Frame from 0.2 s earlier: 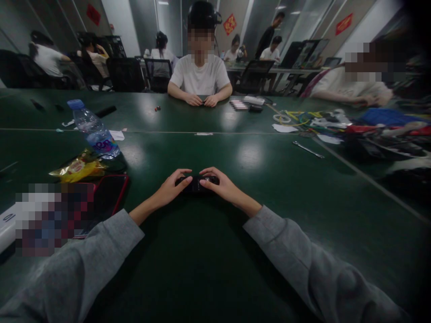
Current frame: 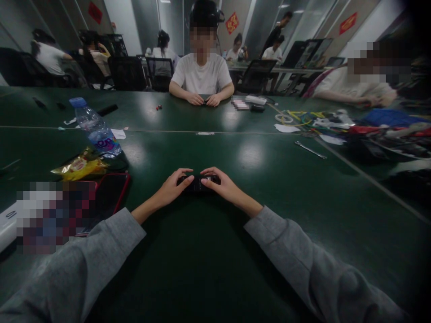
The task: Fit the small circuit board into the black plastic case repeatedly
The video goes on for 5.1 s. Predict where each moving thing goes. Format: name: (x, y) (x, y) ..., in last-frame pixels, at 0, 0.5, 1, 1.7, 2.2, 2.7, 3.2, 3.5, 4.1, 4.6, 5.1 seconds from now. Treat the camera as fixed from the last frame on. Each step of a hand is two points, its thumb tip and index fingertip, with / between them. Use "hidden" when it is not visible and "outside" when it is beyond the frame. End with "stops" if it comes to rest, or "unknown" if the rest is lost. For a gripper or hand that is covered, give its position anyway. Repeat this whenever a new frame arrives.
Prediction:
black plastic case: (201, 182) (202, 179) (201, 178) (209, 168) (219, 165) (219, 166) (217, 161) (205, 173) (202, 176) (202, 180) (202, 182)
left hand: (192, 177)/(192, 171) (196, 189)/(193, 168) (195, 187)/(192, 168) (193, 186)/(190, 165) (192, 184)/(191, 166) (193, 185)/(192, 169) (194, 188)/(192, 169) (193, 187)/(191, 169) (194, 187)/(186, 161) (190, 177)/(189, 167) (193, 180)/(192, 169)
right hand: (203, 181)/(202, 174) (205, 177)/(203, 173) (207, 174)/(207, 172) (211, 178)/(218, 162) (219, 173)/(226, 161) (219, 173)/(225, 162) (219, 172)/(227, 157) (209, 182)/(212, 164) (206, 185)/(207, 168) (207, 188)/(204, 173) (210, 179)/(206, 170)

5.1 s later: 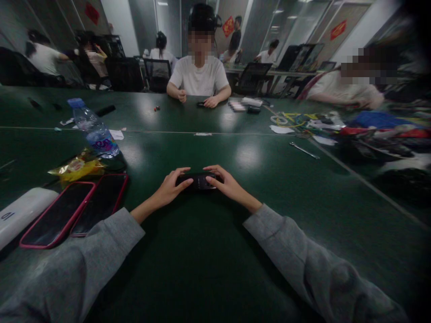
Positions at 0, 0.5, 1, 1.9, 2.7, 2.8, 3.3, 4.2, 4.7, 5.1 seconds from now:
black plastic case: (200, 181) (200, 181) (200, 179) (210, 165) (217, 164) (217, 164) (215, 164) (204, 169) (201, 173) (199, 176)
left hand: (191, 179)/(190, 169) (191, 181)/(191, 170) (194, 187)/(189, 171) (190, 186)/(189, 167) (190, 185)/(188, 166) (189, 184)/(188, 167) (189, 184)/(189, 167) (189, 184)/(188, 167) (190, 184)/(185, 163) (193, 185)/(183, 160)
right hand: (208, 178)/(204, 169) (208, 179)/(205, 171) (208, 175)/(206, 171) (213, 172)/(218, 160) (220, 171)/(224, 158) (219, 171)/(223, 158) (218, 172)/(221, 158) (208, 180)/(213, 159) (205, 183)/(205, 164) (204, 186)/(203, 168)

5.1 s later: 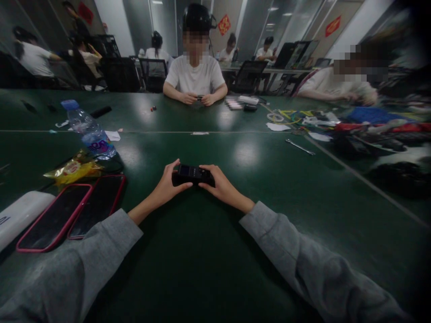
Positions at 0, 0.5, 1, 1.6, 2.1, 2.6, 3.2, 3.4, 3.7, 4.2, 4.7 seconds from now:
black plastic case: (196, 175) (196, 179) (196, 178) (196, 179) (197, 179) (198, 175) (197, 175) (199, 173) (203, 166) (219, 158) (215, 162)
left hand: (189, 184)/(179, 160) (191, 189)/(185, 163) stops
right hand: (201, 185)/(200, 167) (203, 187)/(198, 171) (200, 186)/(197, 171) (202, 186)/(201, 170) (202, 186)/(201, 172) (202, 180)/(203, 170) (201, 184)/(201, 167) (202, 181)/(203, 166) (207, 175)/(209, 161) (219, 164)/(225, 154) (217, 168)/(222, 156)

